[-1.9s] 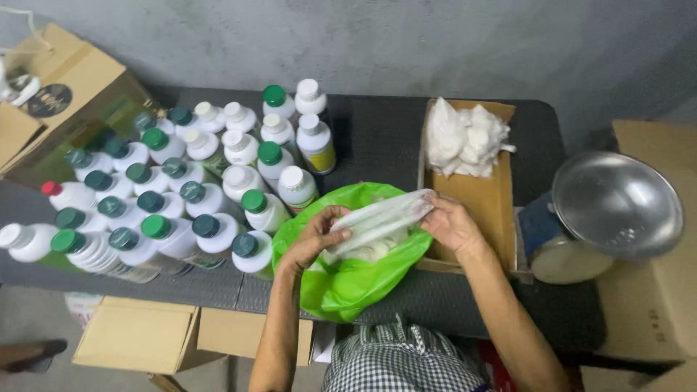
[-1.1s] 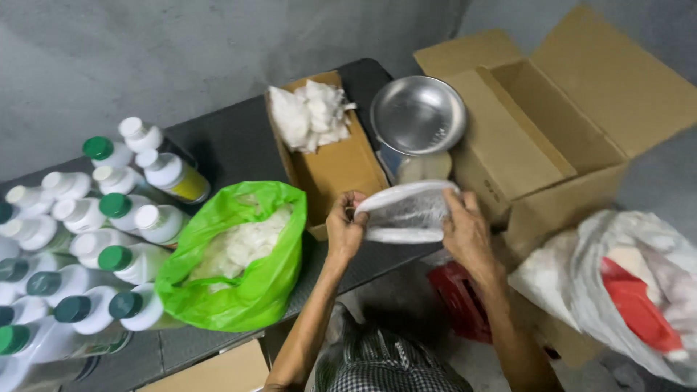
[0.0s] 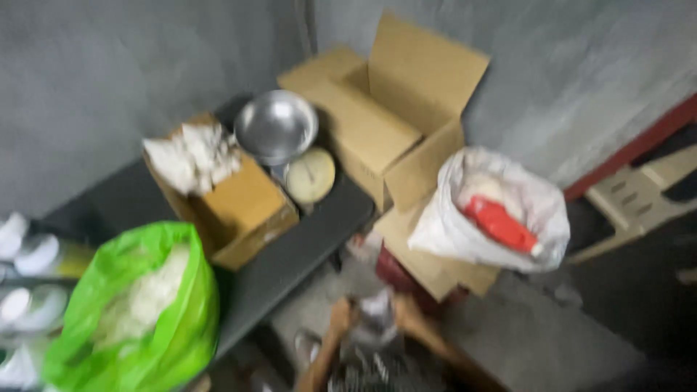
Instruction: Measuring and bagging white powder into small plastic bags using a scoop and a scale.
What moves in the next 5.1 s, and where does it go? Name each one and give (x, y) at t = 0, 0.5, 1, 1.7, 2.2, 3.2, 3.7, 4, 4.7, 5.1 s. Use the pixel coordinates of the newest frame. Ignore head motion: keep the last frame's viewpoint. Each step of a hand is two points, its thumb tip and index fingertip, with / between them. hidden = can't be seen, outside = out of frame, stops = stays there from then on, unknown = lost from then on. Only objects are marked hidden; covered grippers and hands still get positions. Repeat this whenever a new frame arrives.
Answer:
small clear plastic bag: (375, 316) (385, 265) (405, 215) (422, 208) (457, 179) (450, 197) (431, 207) (441, 201) (450, 173) (395, 146)
red plastic scoop: (501, 224) (501, 224) (490, 237) (512, 271) (522, 251) (469, 257) (495, 256) (501, 257) (477, 222) (397, 192)
left hand: (359, 305)/(357, 296) (359, 256)/(363, 257) (386, 207)/(392, 207) (449, 221)/(426, 204) (496, 178)/(492, 165) (464, 223)/(466, 202) (446, 225)/(436, 207) (457, 206)/(435, 195) (447, 165)/(447, 166) (387, 145)/(396, 146)
right hand: (394, 286)/(389, 278) (416, 274)/(411, 246) (500, 226)/(501, 212) (530, 250)/(532, 255) (550, 246)/(547, 241) (488, 247)/(485, 238) (530, 252)/(534, 247) (539, 256)/(546, 253) (519, 221)/(525, 218) (410, 180)/(413, 176)

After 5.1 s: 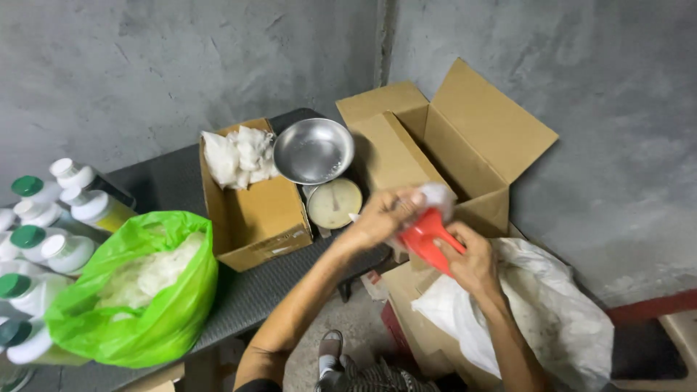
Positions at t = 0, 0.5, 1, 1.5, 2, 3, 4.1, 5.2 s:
small clear plastic bag: (430, 201) (310, 147) (315, 141) (306, 139) (307, 146) stops
red plastic scoop: (429, 238) (338, 155) (323, 131) (317, 125) (314, 131) (510, 284) (529, 369) (514, 330)
left hand: (421, 198)/(432, 201) (291, 128)/(303, 125) (291, 118)/(300, 113) (282, 108)/(292, 101) (287, 127)/(295, 122) (362, 155)/(365, 141) (464, 323)/(461, 286) (445, 272)/(447, 267)
right hand: (438, 240)/(443, 236) (351, 155)/(358, 148) (340, 128)/(333, 122) (335, 119)/(324, 115) (325, 124)/(320, 123) (524, 310)/(538, 310) (536, 377)/(537, 363) (522, 344)/(532, 336)

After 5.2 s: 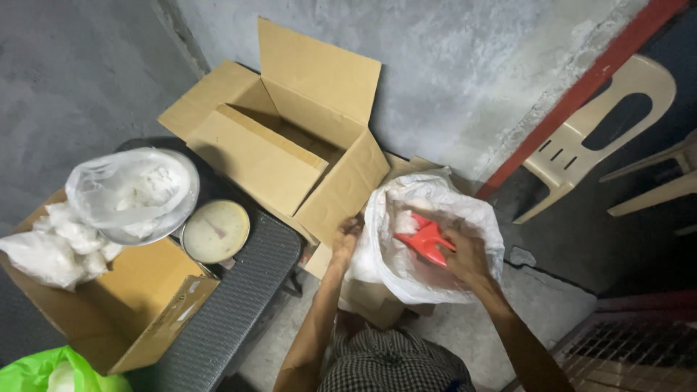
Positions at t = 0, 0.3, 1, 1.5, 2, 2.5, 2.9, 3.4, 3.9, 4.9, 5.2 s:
small clear plastic bag: (131, 191) (131, 191) (131, 191) (131, 191) (131, 191) (131, 191) (131, 191) (134, 200) (138, 204) (144, 209) (145, 205)
red plastic scoop: (427, 240) (438, 240) (451, 214) (453, 236) (441, 245) (455, 222) (421, 198) (270, 182) (179, 185) (168, 190) (186, 175)
left hand: (357, 224)/(356, 219) (364, 203)/(360, 195) (395, 261)/(395, 257) (412, 261)/(416, 229) (389, 249)/(399, 227) (402, 250)/(398, 220) (282, 238)/(269, 223) (70, 220)/(31, 228) (71, 194)/(87, 192) (65, 194)/(80, 182) (76, 201)/(71, 196)
right hand: (438, 246)/(441, 235) (452, 251)/(458, 246) (458, 231)/(467, 223) (462, 260)/(470, 251) (457, 266)/(464, 261) (465, 247)/(476, 236) (425, 228)/(436, 216) (239, 200)/(241, 183) (117, 204)/(101, 185) (110, 190)/(100, 196) (145, 188)/(136, 174)

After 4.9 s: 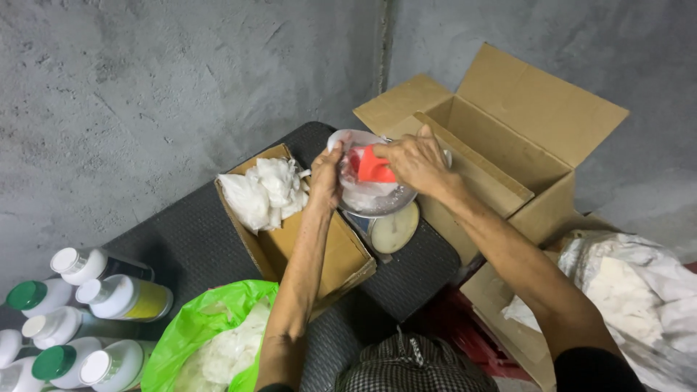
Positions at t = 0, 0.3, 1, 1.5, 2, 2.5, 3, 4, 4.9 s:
small clear plastic bag: (363, 176) (366, 173) (363, 169) (363, 169) (363, 169) (363, 169) (363, 169) (330, 169) (362, 143)
red plastic scoop: (372, 164) (395, 157) (676, 321) (606, 317) (606, 317) (606, 317) (606, 317) (606, 317) hidden
left hand: (339, 144)/(350, 137) (348, 153)/(336, 146) (587, 260)/(594, 260) (605, 287)/(609, 289) (606, 285)/(619, 288) (631, 288)/(641, 288) (379, 240)/(362, 226) (291, 138)/(290, 131) (303, 63)/(303, 48)
right hand: (393, 156)/(383, 158) (424, 165)/(426, 150) outside outside (690, 300)/(678, 286) (663, 298)/(653, 281) (509, 225)/(498, 199) (353, 127)/(354, 117) (356, 200)/(353, 164)

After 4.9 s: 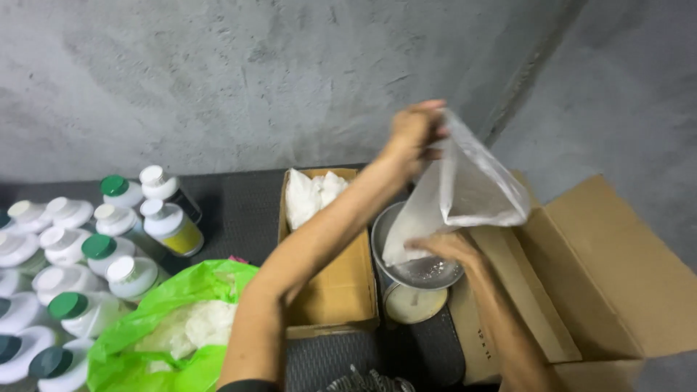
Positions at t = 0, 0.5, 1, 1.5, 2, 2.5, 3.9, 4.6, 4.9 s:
small clear plastic bag: (449, 201) (441, 194) (420, 214) (434, 228) (416, 248) (411, 247) stops
left hand: (435, 113)/(441, 101) (412, 223)/(394, 163) (434, 239)/(433, 222) (427, 244)/(429, 234) (426, 236)/(425, 229) (426, 231)/(420, 222) (398, 233)/(410, 227) (400, 236)/(414, 232) (401, 242)/(412, 234)
right hand: (416, 249)/(428, 215) (418, 188)/(409, 202) (433, 163)/(427, 171) (523, 153)/(539, 145) (440, 248)/(438, 217) (517, 230)/(515, 225) (496, 234)/(490, 230) (451, 240)/(461, 231) (505, 232)/(501, 220)

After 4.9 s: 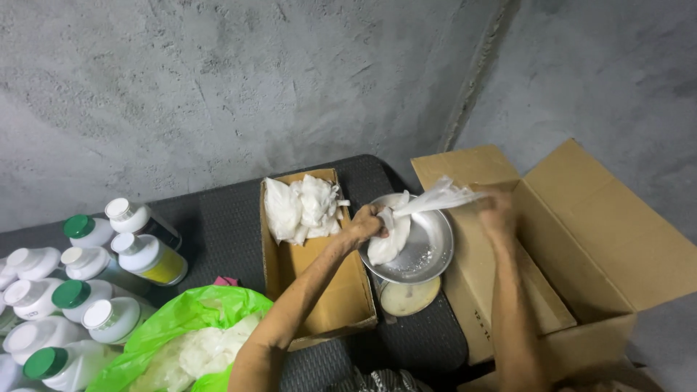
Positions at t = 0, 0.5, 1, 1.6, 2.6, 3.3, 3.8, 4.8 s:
small clear plastic bag: (392, 231) (392, 227) (388, 228) (388, 224) (280, 249) (288, 255) (289, 260) (289, 260)
left hand: (383, 224)/(393, 215) (387, 221)/(389, 212) (387, 224)/(390, 220) (387, 220)/(385, 217) (229, 253)/(250, 235) (269, 260)/(251, 247) (279, 306)/(266, 298) (153, 139)/(156, 131)
right hand: (480, 199)/(475, 188) (389, 225)/(392, 219) (401, 214)/(400, 210) (395, 219)/(398, 214) (282, 243)/(299, 188) (308, 277)/(311, 255) (297, 282)/(295, 275) (188, 368)/(181, 357)

